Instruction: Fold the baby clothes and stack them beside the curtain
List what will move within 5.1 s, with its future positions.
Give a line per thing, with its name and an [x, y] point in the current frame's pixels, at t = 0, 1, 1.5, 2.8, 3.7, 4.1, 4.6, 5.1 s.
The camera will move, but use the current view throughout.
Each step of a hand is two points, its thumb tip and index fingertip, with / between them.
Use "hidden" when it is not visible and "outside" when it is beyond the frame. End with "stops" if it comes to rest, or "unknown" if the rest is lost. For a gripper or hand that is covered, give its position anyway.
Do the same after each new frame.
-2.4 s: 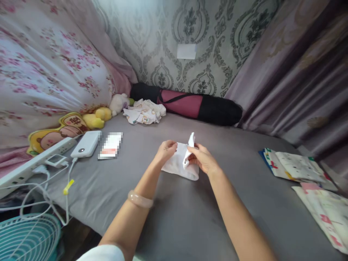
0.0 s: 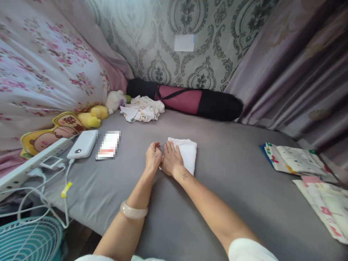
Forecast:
plain white baby garment: [182, 155] [179, 155] [179, 155] [180, 155] [178, 156] [172, 152] [168, 148] [200, 150]
left hand: [157, 148]/[160, 143] [169, 152]/[162, 154] [170, 152]/[163, 153] [172, 150]/[169, 151] [176, 151]/[174, 153] [170, 145]/[171, 144] [168, 142]/[164, 139] [207, 148]/[206, 146]
right hand: [161, 154]/[165, 144] [184, 159]/[183, 150] [185, 160]/[182, 151] [185, 160]/[182, 150] [188, 160]/[185, 148] [192, 158]/[190, 148] [177, 181]/[179, 168] [211, 198]/[199, 190]

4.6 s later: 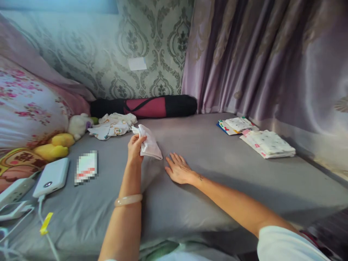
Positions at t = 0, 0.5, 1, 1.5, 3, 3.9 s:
plain white baby garment: [149, 143] [176, 139] [179, 142] [179, 144] [180, 144] [174, 138]
left hand: [147, 138]/[143, 137] [180, 135]/[179, 134] [167, 137]/[168, 137] [163, 146]/[164, 143] [176, 141]/[174, 146] [172, 141]/[168, 136]
right hand: [166, 169]/[164, 160] [193, 165]/[184, 165] [185, 133]/[180, 133] [168, 139]/[168, 135] [186, 143]/[188, 143] [183, 132]/[177, 135]

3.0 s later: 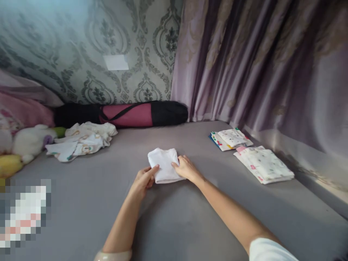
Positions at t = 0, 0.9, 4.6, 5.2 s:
plain white baby garment: [165, 165] [157, 163] hidden [229, 135]
left hand: [159, 165]/[158, 169] [153, 167]/[150, 157] [142, 164]/[144, 163] [108, 158]/[108, 154]
right hand: [173, 163]/[176, 162] [167, 156]/[161, 157] unknown

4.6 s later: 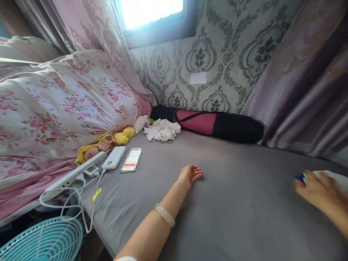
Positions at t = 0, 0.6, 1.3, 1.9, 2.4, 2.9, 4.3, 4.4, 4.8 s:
lion-print baby shirt: [162, 132] [162, 132] [163, 131] [163, 129] [167, 145] hidden [214, 178] [218, 180] [230, 187]
left hand: [196, 167]/[197, 166] [172, 150]/[173, 146] [160, 140]/[162, 137] [157, 121]/[157, 122] [163, 119]/[163, 124] unknown

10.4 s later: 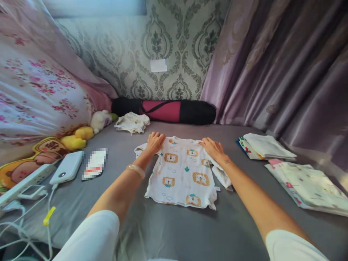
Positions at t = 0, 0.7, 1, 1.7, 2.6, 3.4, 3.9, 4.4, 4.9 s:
lion-print baby shirt: [182, 172] [182, 166] [182, 168] [179, 166] stops
left hand: [165, 139]/[164, 139] [165, 137]/[165, 138] [164, 138]/[164, 136] [176, 151]/[175, 145] [201, 150]/[203, 146] [208, 152]/[202, 144] [208, 152]/[203, 146] [205, 151]/[202, 144] [203, 151]/[202, 145]
right hand: [201, 143]/[202, 144] [198, 142]/[199, 142] [199, 141]/[200, 141] [185, 149]/[186, 143] [234, 153]/[231, 151] [233, 159]/[238, 156] [236, 153]/[234, 155] [208, 149]/[209, 145] [233, 155]/[232, 150]

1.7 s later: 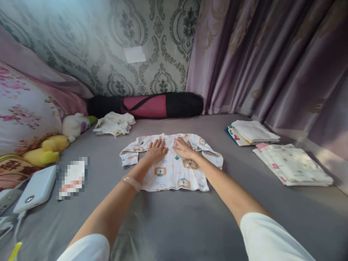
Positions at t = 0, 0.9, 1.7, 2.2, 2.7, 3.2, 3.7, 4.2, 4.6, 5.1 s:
left hand: [166, 149]/[165, 142] [191, 143]/[194, 139] [198, 145]/[193, 137] [198, 145]/[194, 139] [196, 145]/[192, 137] [194, 144]/[192, 139] [197, 146]/[197, 142] [199, 148]/[197, 140] [200, 148]/[197, 140] [189, 140]/[189, 137]
right hand: [175, 145]/[176, 139] [224, 142]/[221, 141] [224, 148]/[228, 145] [226, 143]/[224, 144] [198, 141]/[200, 137] [223, 144]/[222, 139] [198, 158]/[200, 159] [198, 178]/[200, 186] [198, 184]/[207, 199] [194, 163]/[192, 157]

